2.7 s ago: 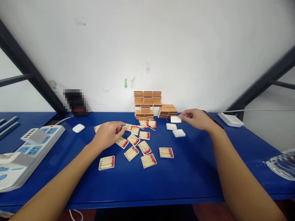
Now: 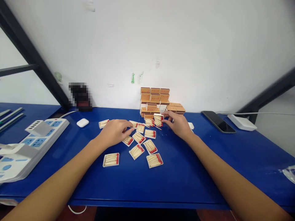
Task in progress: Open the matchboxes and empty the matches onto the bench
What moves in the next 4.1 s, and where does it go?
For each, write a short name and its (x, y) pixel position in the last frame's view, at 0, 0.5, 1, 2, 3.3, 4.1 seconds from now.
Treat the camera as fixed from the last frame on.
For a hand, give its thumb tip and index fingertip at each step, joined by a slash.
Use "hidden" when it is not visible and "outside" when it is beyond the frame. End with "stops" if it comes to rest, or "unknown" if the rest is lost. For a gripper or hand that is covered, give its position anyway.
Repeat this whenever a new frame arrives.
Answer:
white matchbox tray: (159, 116) (158, 118) (158, 117) (177, 122) hidden (178, 123)
white matchbox tray: (150, 133) (150, 133) (150, 133) (150, 133) (157, 115) (176, 114)
right hand: (163, 119)/(162, 115) (164, 119)/(161, 117) (164, 119)/(163, 118) (178, 124)/(178, 125) (165, 119)/(160, 117) (177, 118)/(180, 115)

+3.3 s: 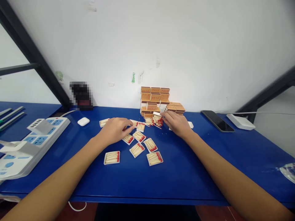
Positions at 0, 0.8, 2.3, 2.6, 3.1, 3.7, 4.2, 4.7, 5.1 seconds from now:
white matchbox tray: (157, 114) (175, 113) hidden hidden hidden hidden hidden hidden hidden
white matchbox tray: (150, 145) (150, 145) (150, 145) (150, 145) (150, 145) (152, 141) (156, 129) (154, 122) (155, 119)
right hand: (164, 118)/(160, 116) (176, 117)/(179, 114) (166, 117)/(165, 118) (158, 113)/(157, 115) (148, 139)/(158, 138) (159, 142)/(157, 136) (159, 135)/(160, 129) (161, 125)/(159, 125) (164, 123)/(159, 123)

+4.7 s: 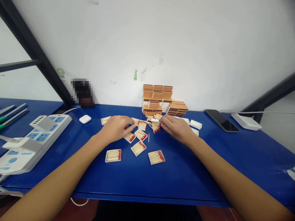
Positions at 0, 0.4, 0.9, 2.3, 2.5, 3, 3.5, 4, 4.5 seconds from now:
white matchbox tray: (156, 120) (157, 117) (181, 115) (179, 117) (179, 117) (179, 117) hidden hidden hidden
white matchbox tray: (141, 134) (141, 134) (141, 134) (141, 136) (145, 131) (146, 128) (161, 123) (155, 117) (153, 117)
left hand: (135, 125)/(133, 126) (135, 125)/(133, 127) (135, 125)/(134, 125) (137, 131)/(131, 136) (139, 130)/(138, 127) (146, 134)/(146, 125) (138, 125)/(139, 117) (139, 125)/(139, 118) (139, 125)/(139, 120)
right hand: (163, 124)/(161, 124) (166, 122)/(162, 122) (182, 118)/(186, 115) (145, 140)/(149, 138) (149, 135)/(151, 132) (149, 133)/(150, 127) (158, 127)/(158, 121) (164, 122)/(157, 120) (164, 122)/(156, 120)

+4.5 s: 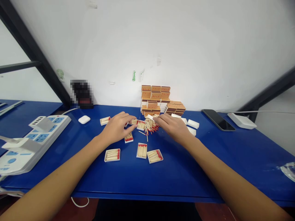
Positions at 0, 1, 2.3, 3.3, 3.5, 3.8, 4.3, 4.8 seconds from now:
white matchbox tray: (152, 117) (182, 116) (177, 116) stops
white matchbox tray: (155, 156) (155, 156) (156, 128) (155, 114) (157, 111) (155, 113) (158, 113) (188, 110)
left hand: (137, 125)/(138, 120) (136, 125)/(137, 122) (136, 125)/(135, 125) stops
right hand: (162, 122)/(154, 120) (183, 121)/(185, 117) (160, 133)/(160, 127) (164, 118)/(158, 116) (166, 115)/(161, 113) (164, 116)/(160, 115) (165, 117)/(161, 115) (189, 113)/(194, 110)

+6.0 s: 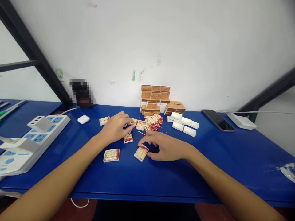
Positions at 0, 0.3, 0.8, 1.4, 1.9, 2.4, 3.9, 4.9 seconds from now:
white matchbox tray: (141, 153) (146, 145) (156, 114) (157, 107) (191, 117) stops
white matchbox tray: (141, 125) (141, 125) (141, 125) (141, 125) (141, 125) (141, 125) (135, 121) (160, 112)
left hand: (135, 125)/(134, 126) (135, 125)/(134, 125) (135, 125)/(134, 126) (135, 125)/(134, 126) (135, 125)/(134, 126) (134, 124)/(134, 124) (135, 123)/(137, 122) (133, 121)/(136, 115)
right hand: (151, 155)/(139, 147) (153, 150)/(151, 142) (162, 117)/(160, 113) (165, 113)/(159, 108) (192, 118)/(197, 117) (151, 124)/(151, 120) (136, 127)/(141, 119) (159, 116)/(164, 112)

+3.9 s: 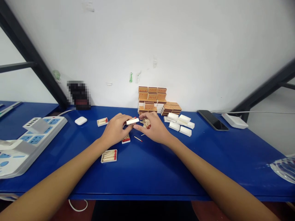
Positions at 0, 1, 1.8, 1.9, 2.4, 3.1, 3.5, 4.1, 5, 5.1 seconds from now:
white matchbox tray: (133, 122) (156, 113) (151, 112) (151, 111) (152, 110) (196, 108) (193, 121) (194, 114) (187, 121) (187, 121)
left hand: (133, 124)/(135, 123) (130, 122)/(133, 116) (130, 123)/(133, 120) (130, 123)/(133, 121) (130, 124)/(132, 123) (131, 123)/(131, 123) (128, 123)/(128, 123) (127, 123)/(127, 124) stops
right hand: (134, 128)/(138, 120) (155, 117)/(160, 112) (158, 115)/(155, 115) (159, 115)/(155, 114) (159, 114)/(155, 114) (194, 110)/(200, 110) (191, 124)/(197, 123) (193, 116)/(196, 117) (187, 122)/(190, 123) (188, 122)/(190, 124)

